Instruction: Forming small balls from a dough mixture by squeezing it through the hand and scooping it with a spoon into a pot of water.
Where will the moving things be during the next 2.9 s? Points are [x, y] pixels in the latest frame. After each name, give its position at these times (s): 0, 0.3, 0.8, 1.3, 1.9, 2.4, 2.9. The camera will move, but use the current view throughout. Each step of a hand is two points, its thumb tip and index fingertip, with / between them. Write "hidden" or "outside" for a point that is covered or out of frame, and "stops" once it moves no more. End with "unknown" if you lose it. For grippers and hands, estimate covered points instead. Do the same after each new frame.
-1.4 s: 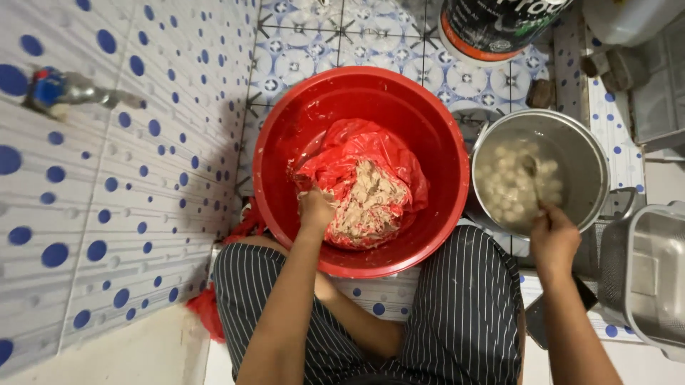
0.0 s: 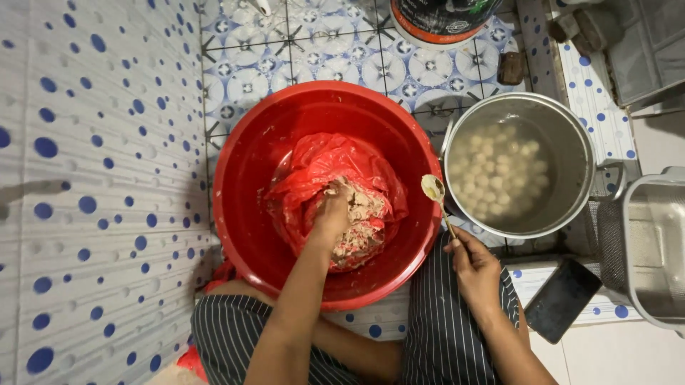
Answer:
metal spoon: [440, 203] [438, 200] [435, 198] [435, 200] [438, 201] [438, 201] [454, 196]
beige dough mixture: [356, 222] [356, 220] [361, 217] [358, 222] [356, 215] [343, 214] [358, 216]
left hand: [350, 228]/[339, 188] [352, 221]/[348, 180] [355, 201]/[369, 173] [351, 204]/[364, 176] [354, 205]/[343, 183] [378, 202]/[364, 179] [361, 206]/[361, 183]

